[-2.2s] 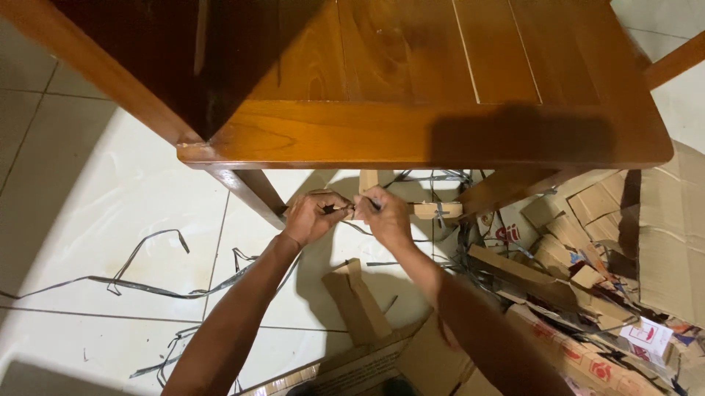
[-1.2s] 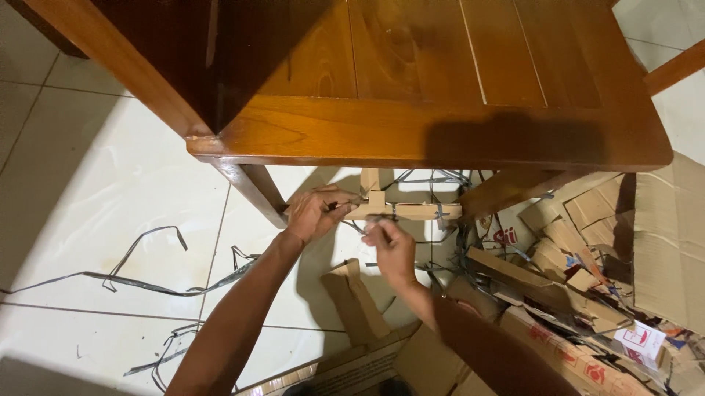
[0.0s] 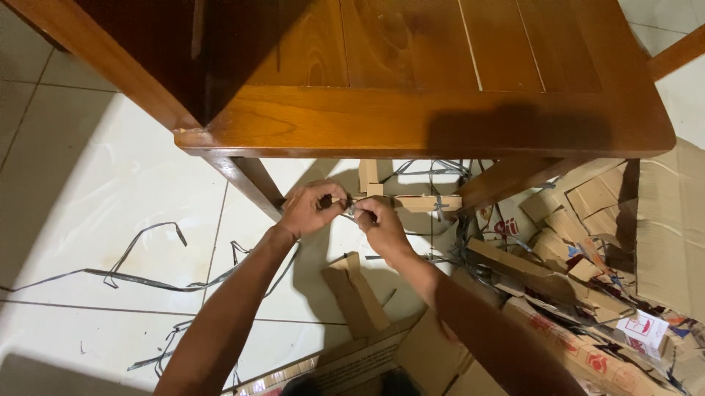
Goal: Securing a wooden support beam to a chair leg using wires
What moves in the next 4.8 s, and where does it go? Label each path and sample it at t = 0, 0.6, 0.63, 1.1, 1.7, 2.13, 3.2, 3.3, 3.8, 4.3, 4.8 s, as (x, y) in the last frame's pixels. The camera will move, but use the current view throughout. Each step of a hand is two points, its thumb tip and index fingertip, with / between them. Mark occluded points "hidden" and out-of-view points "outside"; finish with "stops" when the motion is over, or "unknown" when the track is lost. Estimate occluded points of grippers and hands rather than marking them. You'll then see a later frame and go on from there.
left hand: (344, 205)/(344, 201) (343, 196)/(340, 203) (342, 195)/(340, 203) (339, 186)/(336, 195) (341, 180)/(336, 195) (352, 204)/(343, 198) (347, 202)/(350, 199) (347, 203)/(350, 197) (348, 205)/(346, 189) (344, 208)/(344, 187) (342, 206)/(337, 187)
right hand: (359, 215)/(354, 208) (356, 220)/(354, 219) (357, 221)/(355, 220) (354, 230)/(350, 222) (356, 229)/(357, 233) (362, 229)/(357, 223) (359, 208)/(355, 209) (359, 211)/(356, 211) (358, 207)/(355, 205) (356, 204)/(355, 202) (353, 207)/(358, 213)

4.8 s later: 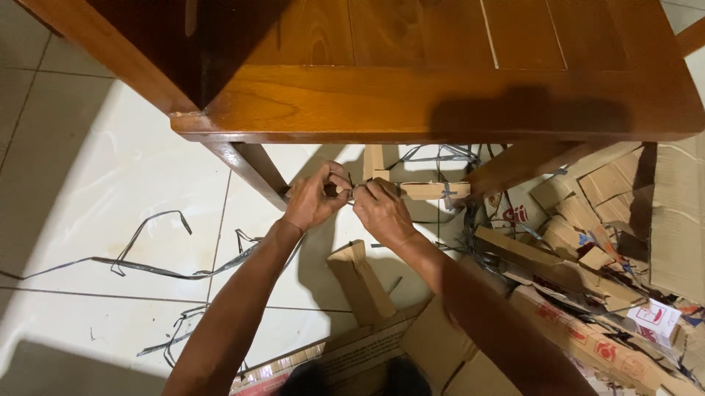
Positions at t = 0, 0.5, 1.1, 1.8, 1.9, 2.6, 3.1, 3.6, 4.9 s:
short dark plastic strip: (378, 245) (378, 245) (378, 245) (378, 245) (378, 245) (378, 245) (396, 244) stops
bent black plastic tie: (249, 239) (249, 239) (249, 239) (249, 239) (249, 239) (249, 239) (249, 239) (249, 239) (282, 234)
left hand: (345, 194)/(340, 174) (341, 189)/(344, 192) (343, 192)/(346, 193) (343, 192)/(346, 191) (341, 193)/(345, 189) (321, 191)/(326, 171) (331, 200)/(329, 179) (370, 264)/(367, 249) (291, 246)/(288, 235)
right hand: (357, 195)/(362, 200) (359, 193)/(353, 190) (353, 193)/(352, 189) (359, 210)/(362, 214) (363, 218)/(367, 221) (395, 262)/(396, 267) (412, 247)/(413, 239) (404, 251)/(403, 247) (414, 249)/(419, 250)

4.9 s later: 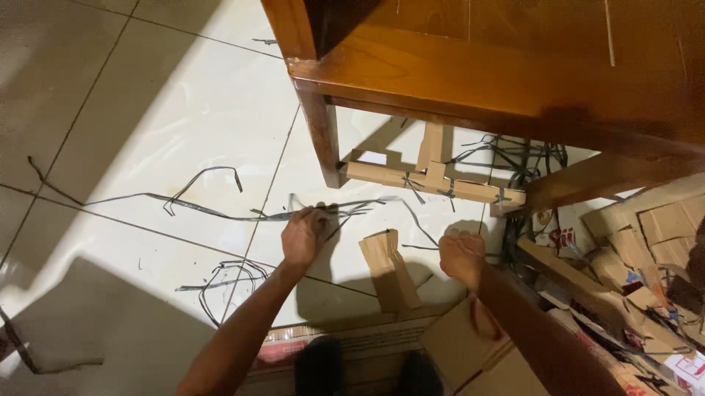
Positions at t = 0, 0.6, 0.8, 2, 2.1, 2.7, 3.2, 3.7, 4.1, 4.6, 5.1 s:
bent black plastic tie: (325, 212) (369, 224) (368, 216) (358, 157) (359, 156) (363, 162) (365, 168) (370, 168) stops
left hand: (327, 227)/(325, 216) (363, 240)/(361, 238) (334, 227)/(337, 227) (364, 162)/(357, 167) (365, 163)/(360, 167) (369, 179)/(362, 175) (364, 186)/(362, 195) (364, 186)/(363, 192) (359, 174)/(360, 179) (369, 174)/(362, 173) (368, 179)/(357, 177)
right hand: (445, 254)/(449, 255) (382, 217)/(381, 217) (400, 203)/(397, 213) (393, 197)/(390, 199) (406, 169)/(404, 170) (371, 183)/(373, 170) (368, 182)/(372, 170) (377, 180)/(372, 175) (370, 186)/(370, 181) (372, 184)/(367, 183) (372, 185)/(375, 182)

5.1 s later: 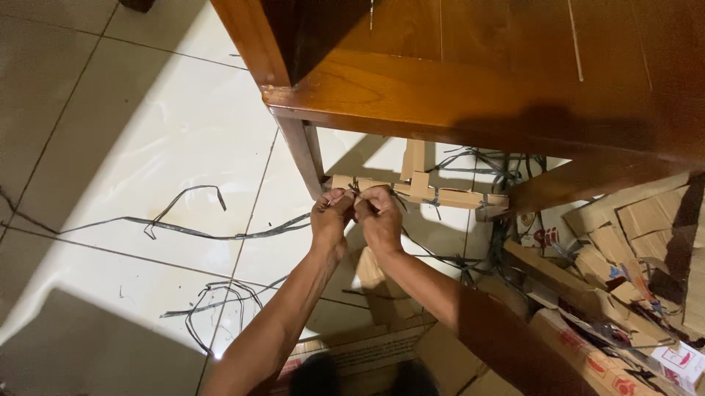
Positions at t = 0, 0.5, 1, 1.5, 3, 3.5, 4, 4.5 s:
left hand: (354, 195)/(343, 193) (352, 200)/(344, 195) (350, 197)/(356, 202) (353, 199)/(353, 203) (353, 197)/(352, 198) (343, 193)/(344, 196) (354, 186)/(349, 183) (356, 182)/(358, 177)
right hand: (358, 200)/(361, 198) (357, 204)/(352, 200) (356, 205)/(351, 203) (360, 208)/(358, 201) (361, 209)/(353, 206) (354, 211)/(351, 204) (360, 209)/(359, 216) (362, 212)/(364, 215)

